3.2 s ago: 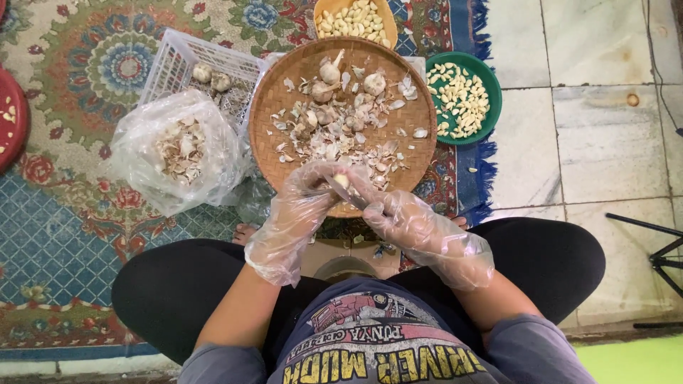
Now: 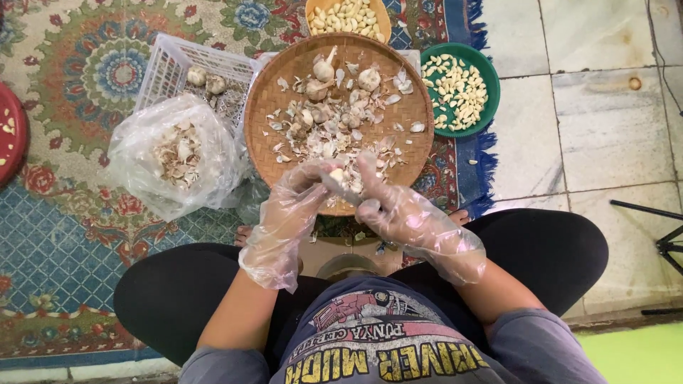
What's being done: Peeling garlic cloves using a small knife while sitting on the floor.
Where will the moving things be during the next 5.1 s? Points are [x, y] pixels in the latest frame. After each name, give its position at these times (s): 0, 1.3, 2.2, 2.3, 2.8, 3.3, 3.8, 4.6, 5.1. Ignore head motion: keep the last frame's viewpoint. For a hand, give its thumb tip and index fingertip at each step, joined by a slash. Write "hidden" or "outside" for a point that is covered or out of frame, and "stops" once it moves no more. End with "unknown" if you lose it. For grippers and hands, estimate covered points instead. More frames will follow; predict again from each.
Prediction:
small black-handled knife: [348, 195] [344, 192] [358, 162] [347, 163] [373, 191] [415, 85] [393, 159] hidden hidden
pale garlic clove: [337, 175] [329, 175] [338, 180] [341, 182] [359, 179] [393, 24] hidden hidden hidden
left hand: [330, 182]/[329, 172] [337, 189]/[339, 180] [345, 188]/[343, 161] [357, 192]/[357, 164] [355, 184]/[345, 157] [300, 160]/[312, 186] [264, 161]/[281, 193] [269, 158]/[281, 182] [272, 159]/[281, 179]
right hand: [362, 209]/[352, 154] [352, 210]/[333, 172] [351, 180]/[345, 148] [338, 184]/[341, 189] [364, 170]/[361, 178] [413, 45]/[409, 65] [383, 148]/[381, 154] [335, 166]/[335, 167] [347, 173]/[351, 176]

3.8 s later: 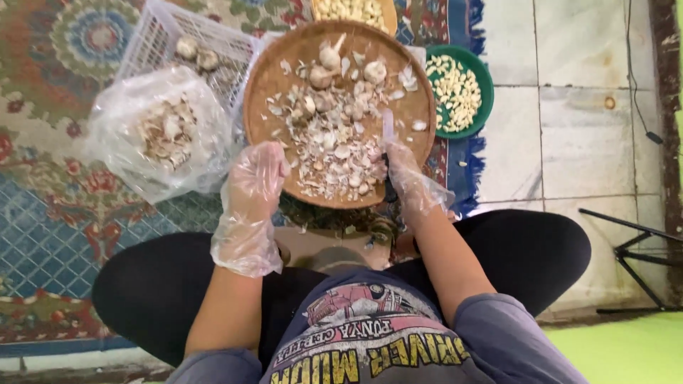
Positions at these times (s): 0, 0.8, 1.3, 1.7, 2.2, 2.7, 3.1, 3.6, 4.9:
small black-handled knife: [388, 156] hidden hidden [363, 131] [374, 141] [384, 137] [349, 158] [351, 153] [343, 169]
left hand: [272, 144]/[285, 179] [275, 141]/[284, 168] [278, 142]/[285, 164] [319, 159]/[331, 136] [347, 175]/[343, 144] [334, 144]/[329, 137] [349, 157]/[341, 153] [347, 173]/[343, 167] [355, 179]/[347, 168]
right hand: [380, 144]/[377, 149] [333, 157]/[332, 158] [344, 165]/[347, 169] [340, 149]/[349, 150] [352, 145]/[361, 159] [394, 124]/[364, 136] [349, 175]/[339, 147] [352, 176]/[347, 159] [347, 186]/[341, 163]

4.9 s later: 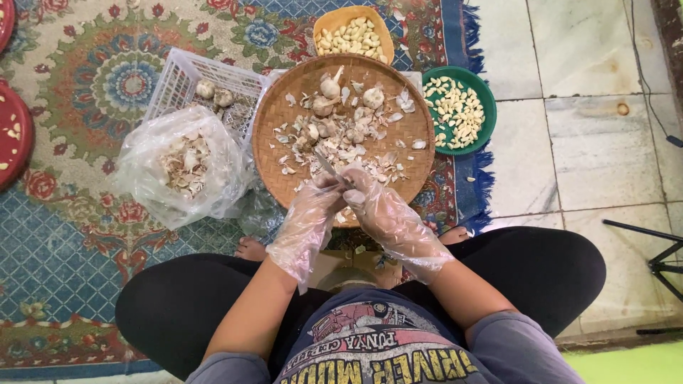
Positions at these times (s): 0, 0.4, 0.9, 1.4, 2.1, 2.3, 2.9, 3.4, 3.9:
small black-handled knife: [339, 179] [342, 181] [355, 180] [348, 187] [394, 172] [379, 164] [355, 166] [346, 174] [348, 183]
left hand: [353, 189]/[346, 179] [345, 182]/[342, 173] [337, 179]/[336, 169] [340, 183]/[338, 174] [340, 178]/[337, 173] [339, 178]/[338, 171] [339, 175]/[336, 169] [343, 181]/[339, 179] [347, 185]/[347, 187]
right hand: [343, 193]/[337, 174] [345, 184]/[335, 174] [374, 186]/[354, 155] [357, 199]/[342, 167] [391, 157]/[386, 155] [384, 163]/[381, 163] [362, 189]/[356, 192] [349, 191]/[335, 167] [361, 192]/[345, 175]

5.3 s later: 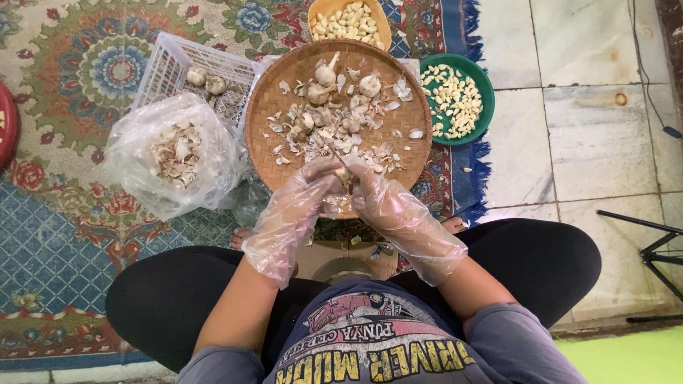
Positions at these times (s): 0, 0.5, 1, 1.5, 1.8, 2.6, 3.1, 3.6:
small black-handled knife: [346, 170] [346, 173] [364, 172] [340, 194] [332, 191] [343, 199] [340, 196] [351, 197]
garlic clove with papery skin: [341, 174] [342, 178] [344, 186] [333, 174] [324, 177] [331, 181] stops
left hand: [334, 182]/[338, 164] [348, 184]/[346, 169] [346, 191]/[346, 172] [323, 181]/[331, 165] [326, 181]/[327, 174] [317, 187]/[325, 171] [322, 188]/[329, 172] [326, 187]/[328, 174]
right hand: [358, 194]/[348, 169] [349, 195]/[333, 168] [364, 171]/[355, 153] [354, 205]/[330, 164] [353, 200]/[327, 170] [351, 211]/[333, 171] [354, 203]/[325, 168] [361, 209]/[338, 172]

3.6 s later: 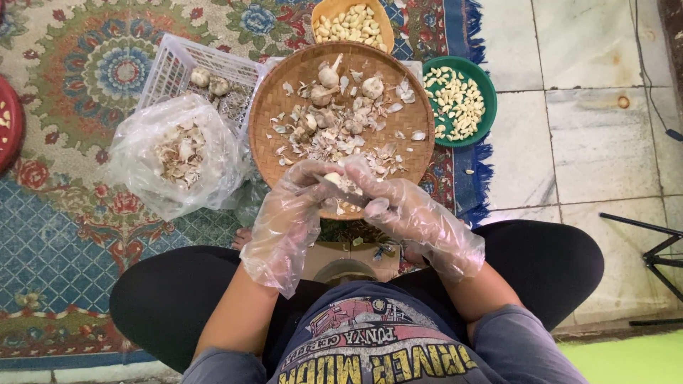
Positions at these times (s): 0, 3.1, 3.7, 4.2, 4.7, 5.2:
small black-handled knife: [353, 198] [351, 196] [346, 197] [340, 192] stops
right hand: [364, 210]/[341, 173] [368, 207]/[333, 180] [361, 210]/[338, 177] [355, 210]/[333, 179] [362, 204]/[334, 175] [349, 208]/[330, 174]

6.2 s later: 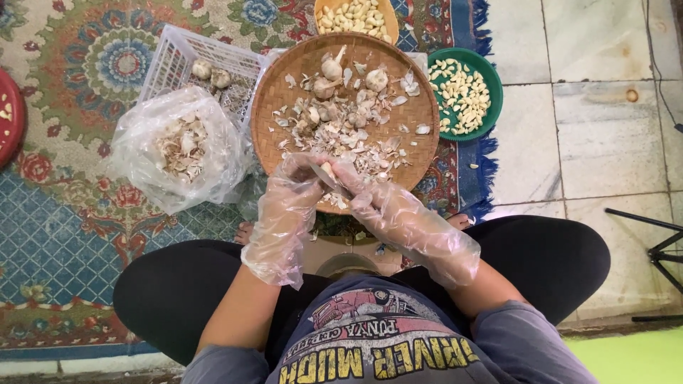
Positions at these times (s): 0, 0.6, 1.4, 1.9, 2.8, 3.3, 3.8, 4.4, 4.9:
small black-handled knife: [337, 187] [340, 182] [341, 176] [339, 190] [358, 154] [337, 187] [337, 186] [375, 151] [391, 142]
left hand: [330, 177]/[321, 166] [337, 178]/[324, 165] [340, 188]/[335, 172] [331, 177]/[325, 160] [336, 177]/[331, 162] [330, 178]/[325, 160] [324, 185]/[314, 173] [306, 162]/[305, 148] [289, 155]/[288, 143]
right hand: [350, 205]/[329, 166] [341, 205]/[318, 164] [357, 196]/[339, 165] [354, 203]/[341, 152] [368, 175]/[357, 139] [352, 205]/[333, 170] [356, 197]/[336, 170] [375, 171]/[366, 133] [394, 161]/[381, 145]

